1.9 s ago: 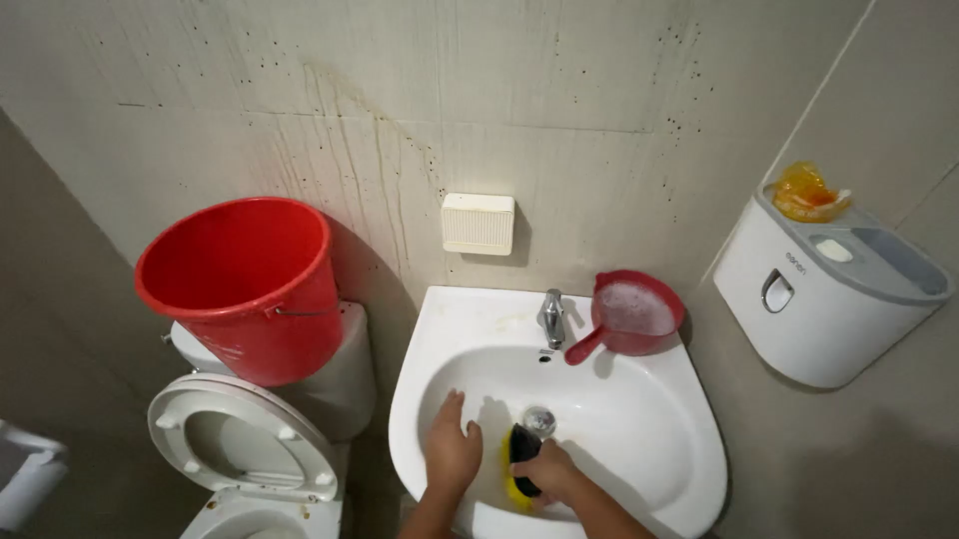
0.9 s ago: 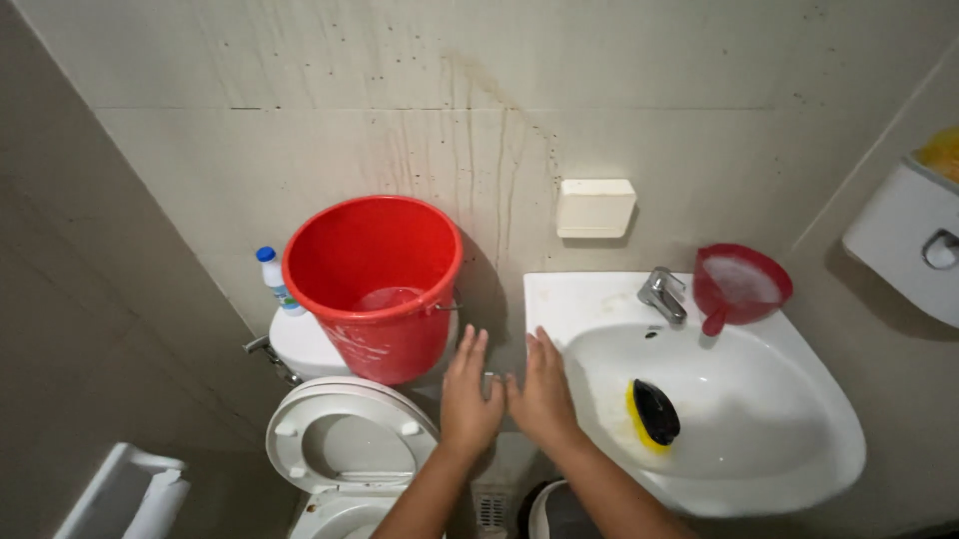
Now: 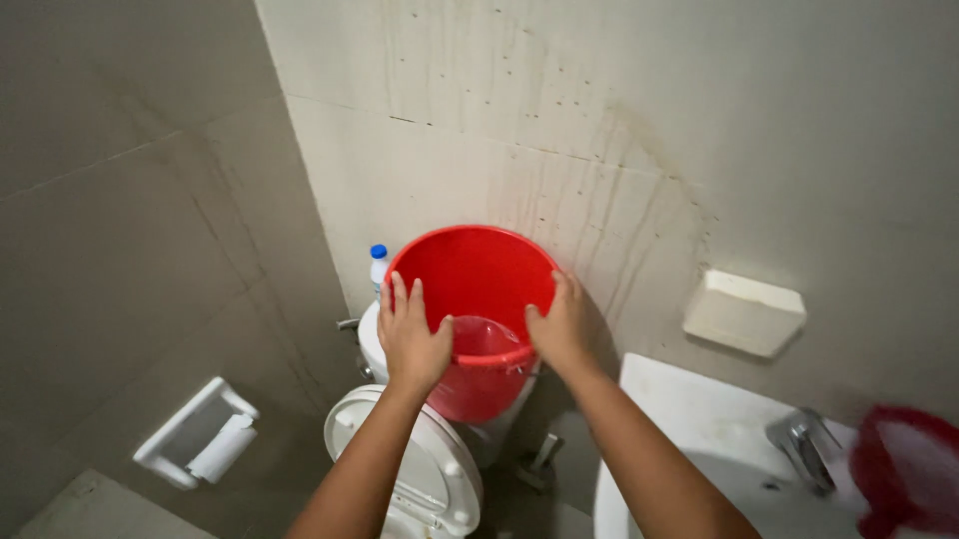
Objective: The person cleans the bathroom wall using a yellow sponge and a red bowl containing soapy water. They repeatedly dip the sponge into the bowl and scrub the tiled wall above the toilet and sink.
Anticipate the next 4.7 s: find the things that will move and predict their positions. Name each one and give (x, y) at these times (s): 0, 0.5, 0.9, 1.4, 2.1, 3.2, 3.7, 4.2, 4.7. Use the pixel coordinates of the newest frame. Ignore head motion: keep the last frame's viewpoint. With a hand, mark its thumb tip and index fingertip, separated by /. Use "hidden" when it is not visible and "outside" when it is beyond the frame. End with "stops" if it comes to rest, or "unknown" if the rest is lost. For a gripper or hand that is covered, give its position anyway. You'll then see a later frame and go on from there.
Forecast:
red plastic bucket: (474, 317) (475, 321) (471, 317) (478, 323) (469, 334) (353, 490) outside outside outside
left hand: (448, 320)/(414, 281) (409, 333)/(398, 287) (410, 330)/(403, 292) (401, 347)/(370, 303) (380, 365)/(363, 334) outside/(201, 495) outside outside outside
right hand: (531, 304)/(556, 270) (539, 304)/(532, 300) (539, 298)/(535, 299) (552, 316)/(558, 297) (546, 333)/(547, 318) (438, 502)/(444, 482) outside outside outside

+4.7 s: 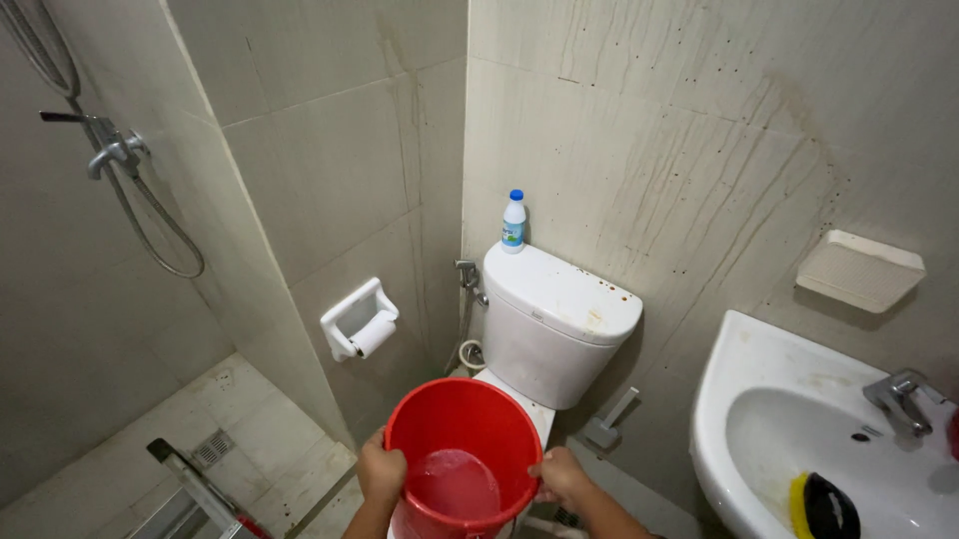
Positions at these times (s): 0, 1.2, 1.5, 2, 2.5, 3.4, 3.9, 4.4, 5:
red plastic bucket: (462, 455) (459, 441) (457, 442) (451, 422) stops
red bowl-shaped dipper with handle: (953, 434) (953, 434) (953, 434) (953, 434) (953, 434) (953, 434) (953, 434) (953, 434) outside
left hand: (388, 456)/(390, 427) (396, 432)/(403, 411) (410, 471)/(394, 420) (423, 444)/(423, 390) (426, 439)/(426, 385) (490, 429)/(497, 379) (615, 434)/(632, 374) (907, 465)/(943, 408) outside
right hand: (529, 467)/(527, 470) (510, 461)/(526, 434) (481, 476)/(512, 430) (452, 462)/(469, 403) (447, 453)/(458, 397) (500, 446)/(513, 396) (637, 442)/(663, 389) (930, 466)/outside outside

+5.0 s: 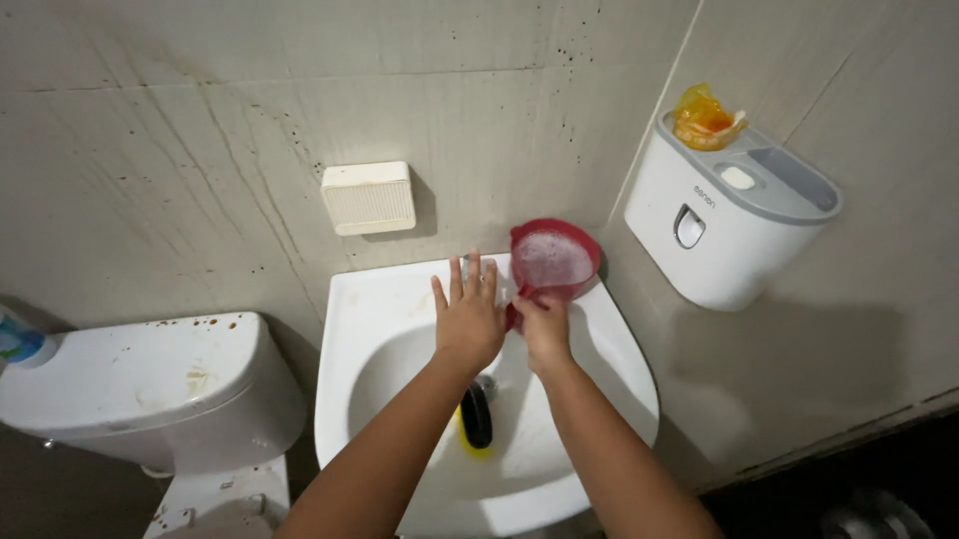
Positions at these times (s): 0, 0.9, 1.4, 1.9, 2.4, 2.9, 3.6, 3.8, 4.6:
yellow and black scrub brush: (474, 418) (474, 418) (474, 418) (474, 418) (459, 424) (423, 388) outside outside (58, 391)
red bowl-shaped dipper with handle: (553, 260) (534, 235) (330, 315) (252, 357) (217, 392) (76, 400) (47, 397) (83, 384) (63, 366)
left hand: (501, 308)/(487, 261) (499, 318)/(503, 327) (353, 366)/(371, 369) (251, 421)/(272, 421) (212, 447)/(220, 465) (73, 457)/(41, 483) outside (30, 442)/(14, 446) (19, 402)/outside
right hand: (515, 297)/(517, 296) (506, 318)/(512, 331) (344, 419)/(336, 418) (320, 451)/(311, 457) (447, 439)/(467, 384) (425, 380)/(446, 361) outside outside (98, 415)/(110, 365)

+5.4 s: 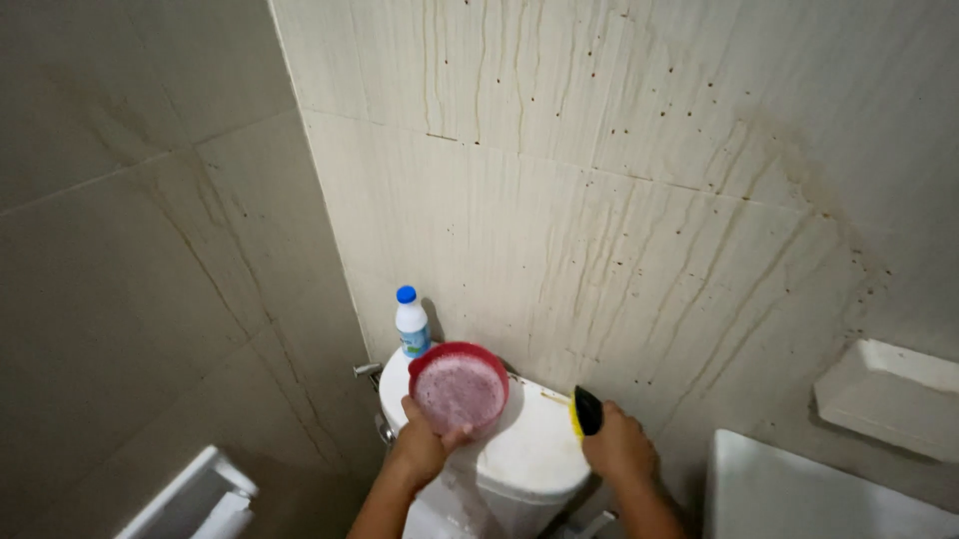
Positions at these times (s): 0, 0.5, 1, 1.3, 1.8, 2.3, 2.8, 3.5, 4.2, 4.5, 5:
yellow and black scrub brush: (586, 415) (556, 390) (505, 417) (565, 435) (571, 465) (415, 431) (517, 431) (509, 374) (573, 402) (479, 359) (583, 414)
red bowl-shaped dipper with handle: (458, 389) (457, 384) (452, 388) (453, 386) (447, 394) (357, 411) (327, 437) (374, 391) (416, 382) stops
left hand: (467, 425)/(411, 401) (465, 422)/(405, 390) (460, 424)/(400, 390) (461, 423)/(398, 392) (454, 435)/(400, 404) (362, 452)/(307, 425) (324, 483)/(272, 444) (370, 433)/(324, 391) (410, 421)/(369, 386) (414, 421)/(374, 380) (416, 417)/(377, 380)
right hand: (594, 436)/(603, 415) (565, 413)/(574, 380) (506, 440)/(526, 420) (553, 462)/(578, 454) (550, 486)/(595, 471) (411, 461)/(443, 423) (514, 448)/(541, 441) (512, 400)/(530, 379) (569, 422)/(582, 390) (489, 380)/(500, 363) (571, 427)/(581, 410)

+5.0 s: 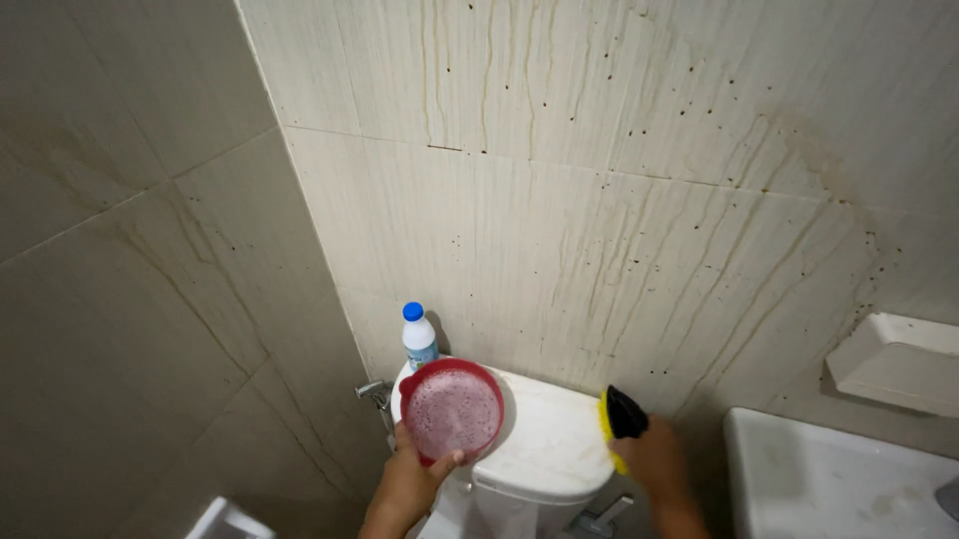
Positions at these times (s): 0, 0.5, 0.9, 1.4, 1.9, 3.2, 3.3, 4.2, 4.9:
yellow and black scrub brush: (620, 424) (581, 408) (583, 449) (597, 482) (458, 462) (470, 379) (458, 378) (463, 385) (463, 385)
red bowl-shaped dipper with handle: (451, 410) (461, 411) (467, 407) (465, 420) (365, 466) (356, 465) (354, 461) (355, 454) (489, 475)
white bottle with blue cap: (420, 335) (420, 335) (420, 335) (420, 335) (420, 335) (420, 335) (420, 335) (394, 336) (530, 392)
left hand: (459, 453)/(408, 415) (466, 453)/(417, 419) (474, 449)/(431, 419) (468, 467)/(423, 431) (373, 510)/(320, 492) (360, 512)/(306, 482) (358, 512)/(312, 474) (363, 495)/(315, 445) outside/(435, 461)
right hand: (607, 437)/(613, 417) (588, 430)/(603, 400) (571, 476)/(607, 452) (571, 499)/(621, 497) (469, 509)/(480, 465) (469, 399)/(480, 392) (447, 406)/(464, 388) (365, 319)/(377, 294) (519, 381)/(541, 350)

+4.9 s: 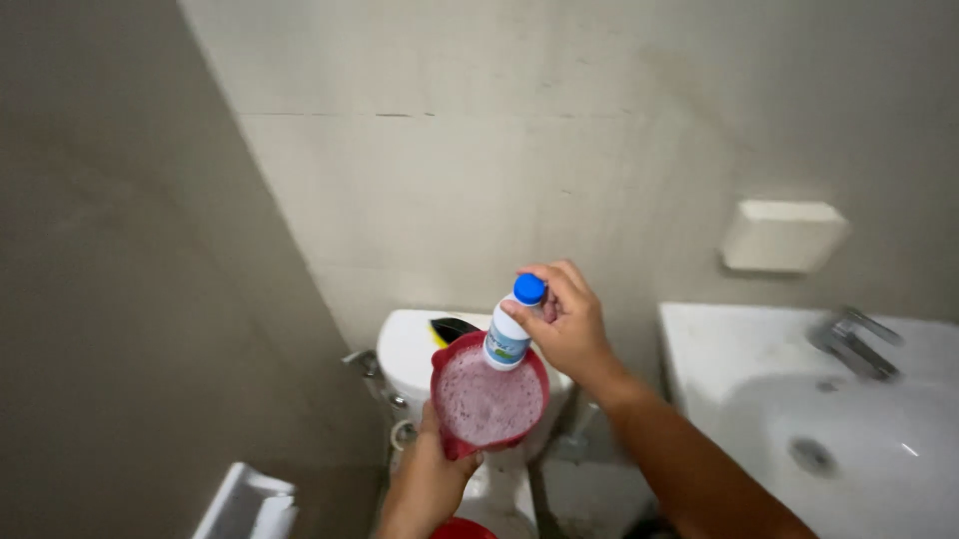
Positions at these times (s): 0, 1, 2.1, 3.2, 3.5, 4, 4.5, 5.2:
yellow and black scrub brush: (451, 331) (451, 331) (456, 350) (412, 354) (475, 328) (393, 362) (383, 361) (549, 336)
red bowl-shaped dipper with handle: (490, 394) (674, 387) (377, 370) (402, 370) (374, 370) (316, 401) (333, 406) (344, 394)
white bottle with blue cap: (512, 323) (775, 331) (766, 342) hidden hidden hidden hidden hidden
left hand: (477, 457)/(442, 393) (663, 440)/(626, 388) (383, 409)/(335, 388) (417, 399)/(361, 378) (388, 405)/(334, 396) (340, 434)/(291, 430) (349, 442)/(296, 436) (361, 432)/(301, 431)
right hand: (508, 304)/(522, 277) (784, 308)/(833, 282) (453, 367)/(466, 329) (399, 350)/(406, 306) (462, 331)/(475, 291) (399, 367)/(397, 345) (389, 361)/(385, 344) (497, 347)/(511, 345)

